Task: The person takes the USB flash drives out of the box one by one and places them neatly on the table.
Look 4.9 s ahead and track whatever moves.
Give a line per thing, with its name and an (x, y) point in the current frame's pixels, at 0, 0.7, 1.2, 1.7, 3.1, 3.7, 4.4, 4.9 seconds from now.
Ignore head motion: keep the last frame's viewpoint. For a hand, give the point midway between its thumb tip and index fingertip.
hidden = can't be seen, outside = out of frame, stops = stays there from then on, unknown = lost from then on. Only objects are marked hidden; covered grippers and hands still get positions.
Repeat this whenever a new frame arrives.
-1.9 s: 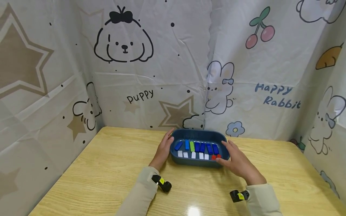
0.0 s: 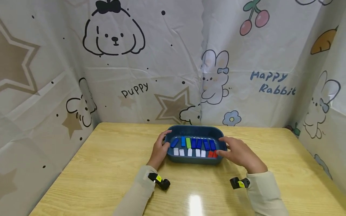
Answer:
dark blue USB flash drive: (212, 145) (212, 145) (210, 144) (211, 144) (211, 142) (214, 138) (217, 160) (216, 172)
right hand: (213, 144) (209, 144) (207, 142) (207, 144) (208, 144) (210, 138) (212, 161) (213, 172)

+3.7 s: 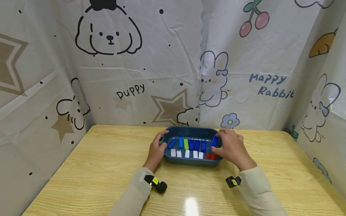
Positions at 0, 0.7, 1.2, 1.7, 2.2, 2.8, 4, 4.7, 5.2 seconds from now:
dark blue USB flash drive: (214, 142) (217, 166) (216, 177) (217, 179) stops
right hand: (209, 141) (212, 165) (212, 177) (213, 178) (213, 177) (209, 173) (197, 142) (197, 142) (197, 145)

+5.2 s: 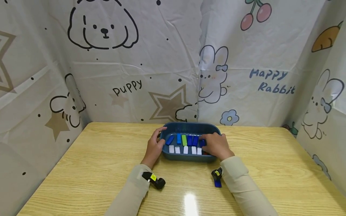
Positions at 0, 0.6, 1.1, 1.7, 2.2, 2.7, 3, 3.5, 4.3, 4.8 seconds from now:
dark blue USB flash drive: (202, 142) (203, 142) (204, 139) (206, 143) (210, 154) (212, 168) (212, 175) (210, 180) stops
right hand: (196, 142) (197, 142) (197, 139) (198, 142) (202, 155) (204, 169) (204, 175) (203, 179) (202, 180) (204, 179)

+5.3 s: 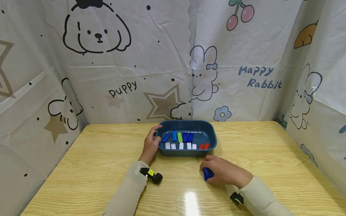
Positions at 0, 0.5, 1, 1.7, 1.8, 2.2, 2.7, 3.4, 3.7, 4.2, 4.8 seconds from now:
right hand: (199, 174) (200, 173) (199, 173) (192, 149) (191, 146) (189, 138) (185, 135) (187, 138) (187, 140) (188, 141) (190, 141)

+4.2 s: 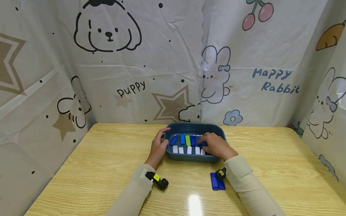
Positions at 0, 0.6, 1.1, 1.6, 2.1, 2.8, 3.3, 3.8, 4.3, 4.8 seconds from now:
dark blue USB flash drive: (202, 143) (205, 144) (205, 142) (206, 140) (206, 150) (207, 173) (208, 179) stops
right hand: (196, 144) (198, 145) (197, 143) (199, 141) (199, 151) (200, 172) (201, 179) (200, 180) (201, 180) (203, 180)

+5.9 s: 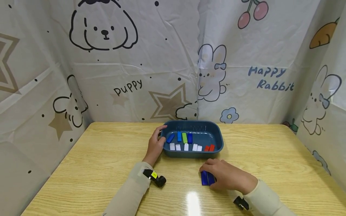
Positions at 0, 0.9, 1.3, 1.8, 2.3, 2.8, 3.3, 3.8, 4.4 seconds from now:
right hand: (200, 177) (205, 176) (205, 176) (205, 172) (199, 158) (193, 141) (189, 136) (184, 133) (183, 135)

